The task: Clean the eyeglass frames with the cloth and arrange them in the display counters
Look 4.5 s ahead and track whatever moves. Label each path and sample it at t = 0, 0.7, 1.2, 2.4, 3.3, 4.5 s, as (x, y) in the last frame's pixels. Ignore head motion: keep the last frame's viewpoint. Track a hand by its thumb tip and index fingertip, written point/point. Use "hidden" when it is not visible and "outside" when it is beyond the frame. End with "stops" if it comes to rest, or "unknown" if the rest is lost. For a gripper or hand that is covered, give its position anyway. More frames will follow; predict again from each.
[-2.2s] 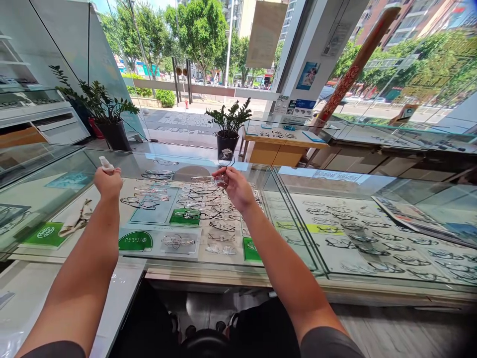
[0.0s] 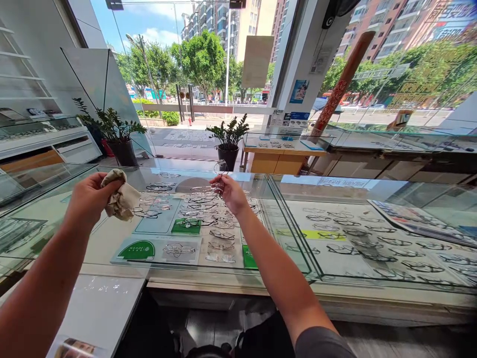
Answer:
beige cleaning cloth: (121, 196) (204, 188) (205, 196) (208, 196) (205, 195) (198, 187)
thin black eyeglasses with tag: (222, 179) (225, 173) (221, 176) (216, 178) (214, 177) (200, 171)
left hand: (125, 183)/(116, 181) (206, 176)/(202, 180) (204, 178)/(209, 183) (214, 189)/(216, 193) (213, 184)/(213, 188) (207, 180)/(206, 184)
right hand: (220, 176)/(218, 179) (225, 173)/(221, 178) (221, 177)/(218, 181) (215, 182)/(213, 183) (212, 181)/(205, 184) (214, 180)/(215, 187)

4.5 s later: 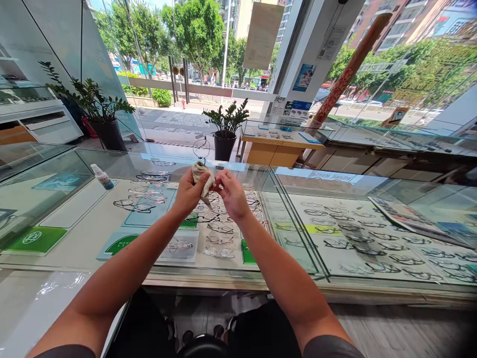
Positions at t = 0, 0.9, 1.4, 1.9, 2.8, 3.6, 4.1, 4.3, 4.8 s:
beige cleaning cloth: (203, 182) (213, 190) (207, 183) (208, 180) (203, 182) (202, 183) (203, 182) (202, 184) (201, 193)
thin black eyeglasses with tag: (202, 161) (220, 167) (218, 166) (216, 166) (212, 167) (210, 172) (209, 172) (209, 172) (206, 176)
left hand: (210, 172)/(207, 176) (214, 175)/(218, 188) (207, 168)/(207, 181) (208, 170)/(208, 182) (195, 160)/(201, 172) (201, 162)/(210, 169) (207, 171)/(208, 174) (210, 175)/(207, 177) (209, 168)/(202, 181)
right hand: (220, 172)/(219, 181) (220, 173)/(216, 177) (224, 171)/(220, 178) (220, 174)/(217, 181) (218, 175)/(213, 181) (212, 180)/(210, 186) (214, 178)/(212, 185) (211, 179)/(211, 186) (204, 186)/(211, 194)

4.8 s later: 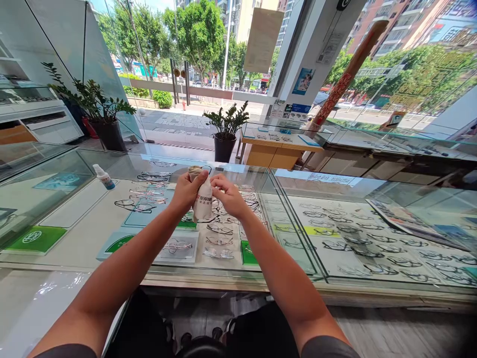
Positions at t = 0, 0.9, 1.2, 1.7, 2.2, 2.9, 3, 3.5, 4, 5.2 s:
beige cleaning cloth: (202, 194) (203, 189) (200, 190) (200, 189) (203, 185) (197, 178) (198, 179) (197, 179) (169, 141) (175, 127)
thin black eyeglasses with tag: (206, 177) (207, 179) (208, 178) (208, 173) (214, 170) (214, 176) (214, 175) (219, 176) (213, 131) (226, 118)
left hand: (210, 170)/(202, 181) (208, 172)/(206, 182) (215, 179)/(205, 183) (214, 177)/(205, 181) (197, 162)/(204, 171) (217, 184)/(208, 157) (219, 185)/(210, 159) (217, 184)/(209, 163) (208, 141)/(178, 111) (220, 136)/(201, 106)
right hand: (205, 187)/(212, 195) (210, 183)/(212, 192) (208, 185)/(210, 196) (210, 183)/(211, 193) (220, 175)/(219, 183) (222, 178)/(224, 188) (222, 179)/(224, 189) (233, 170)/(227, 178) (229, 158)/(251, 121) (246, 135)/(251, 111)

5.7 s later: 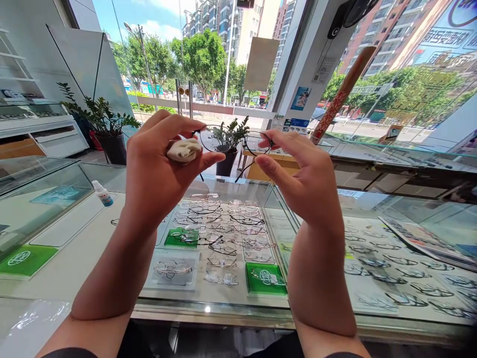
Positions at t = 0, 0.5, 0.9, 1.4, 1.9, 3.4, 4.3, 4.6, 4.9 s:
beige cleaning cloth: (183, 151) (187, 157) (185, 158) (187, 159) (188, 162) (195, 157) stops
thin black eyeglasses with tag: (233, 144) (232, 147) (234, 147) (236, 146) (237, 146) (244, 141) (245, 143) (240, 141) (239, 139)
left hand: (227, 156)/(212, 132) (235, 167)/(217, 135) (235, 166)/(215, 135) (234, 166)/(217, 135) (234, 166)/(217, 133) (230, 156)/(221, 132) (231, 158)/(222, 133) (233, 159)/(216, 131) (236, 160)/(213, 129)
right hand: (256, 156)/(254, 135) (255, 162)/(253, 137) (256, 164)/(253, 141) (258, 165)/(257, 141) (259, 164)/(257, 141) (260, 157)/(267, 131) (263, 155)/(267, 132) (257, 155)/(262, 132) (257, 156)/(259, 133)

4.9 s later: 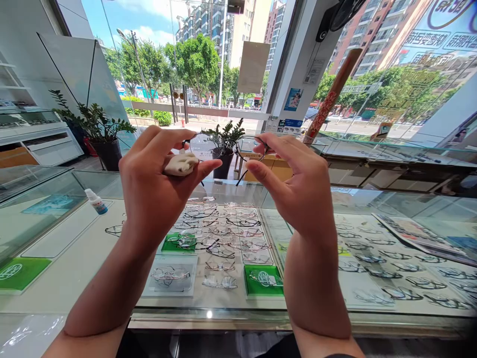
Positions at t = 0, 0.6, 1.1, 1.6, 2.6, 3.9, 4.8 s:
thin black eyeglasses with tag: (227, 146) (228, 143) (227, 131) (227, 133) (224, 133) (225, 138) (231, 143)
left hand: (224, 166)/(201, 137) (225, 171)/(201, 130) (218, 162)/(187, 113) (220, 162)/(187, 113) (218, 151)/(180, 113) (225, 149)/(189, 124) (218, 150)/(205, 161)
right hand: (245, 162)/(248, 139) (246, 159)/(251, 131) (249, 154)/(257, 120) (277, 137)/(263, 125) (272, 135)/(268, 131) (263, 143)/(258, 130) (242, 153)/(239, 156)

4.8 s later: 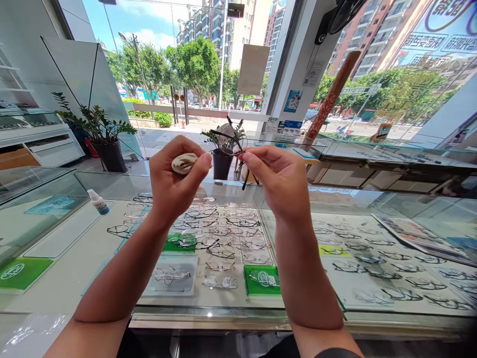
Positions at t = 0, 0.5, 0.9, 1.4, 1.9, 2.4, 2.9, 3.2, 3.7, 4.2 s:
beige cleaning cloth: (185, 164) (203, 170) (201, 168) (202, 169) (199, 167) (193, 164) (196, 167) (194, 169) (177, 177) (164, 183)
thin black eyeglasses with tag: (230, 144) (226, 147) (224, 144) (222, 144) (221, 143) (223, 156) (225, 169) (221, 173) (209, 174) (172, 183)
left hand: (218, 151)/(206, 162) (243, 165)/(224, 173) (238, 162)/(226, 171) (234, 163)/(227, 171) (236, 158)/(224, 164) (218, 158)/(216, 164) (226, 166)/(219, 174) (227, 172)/(214, 179) (214, 171)/(203, 178) (170, 185)/(168, 185)
right hand: (241, 154)/(238, 157) (234, 156)/(230, 161) (231, 158)/(228, 161) (231, 158)/(228, 161) (229, 163)/(217, 158) (239, 155)/(235, 155) (219, 166)/(223, 169) (215, 170)/(219, 174) (215, 175)/(213, 181) (231, 176)/(236, 184)

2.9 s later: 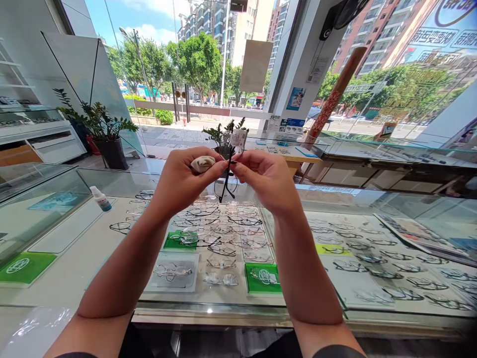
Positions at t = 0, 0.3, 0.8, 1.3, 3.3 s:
beige cleaning cloth: (202, 164) (200, 166) (184, 174) (167, 180) (153, 174)
thin black eyeglasses with tag: (229, 167) (225, 171) (212, 172) (174, 181) hidden
left hand: (229, 164)/(223, 171) (231, 169)/(218, 177) (217, 169)/(206, 176) (172, 182)/(171, 182) (164, 182)/(162, 180)
right hand: (223, 163)/(227, 167) (219, 168)/(222, 172) (218, 172)/(216, 179) (235, 174)/(239, 182) (234, 177)/(241, 182)

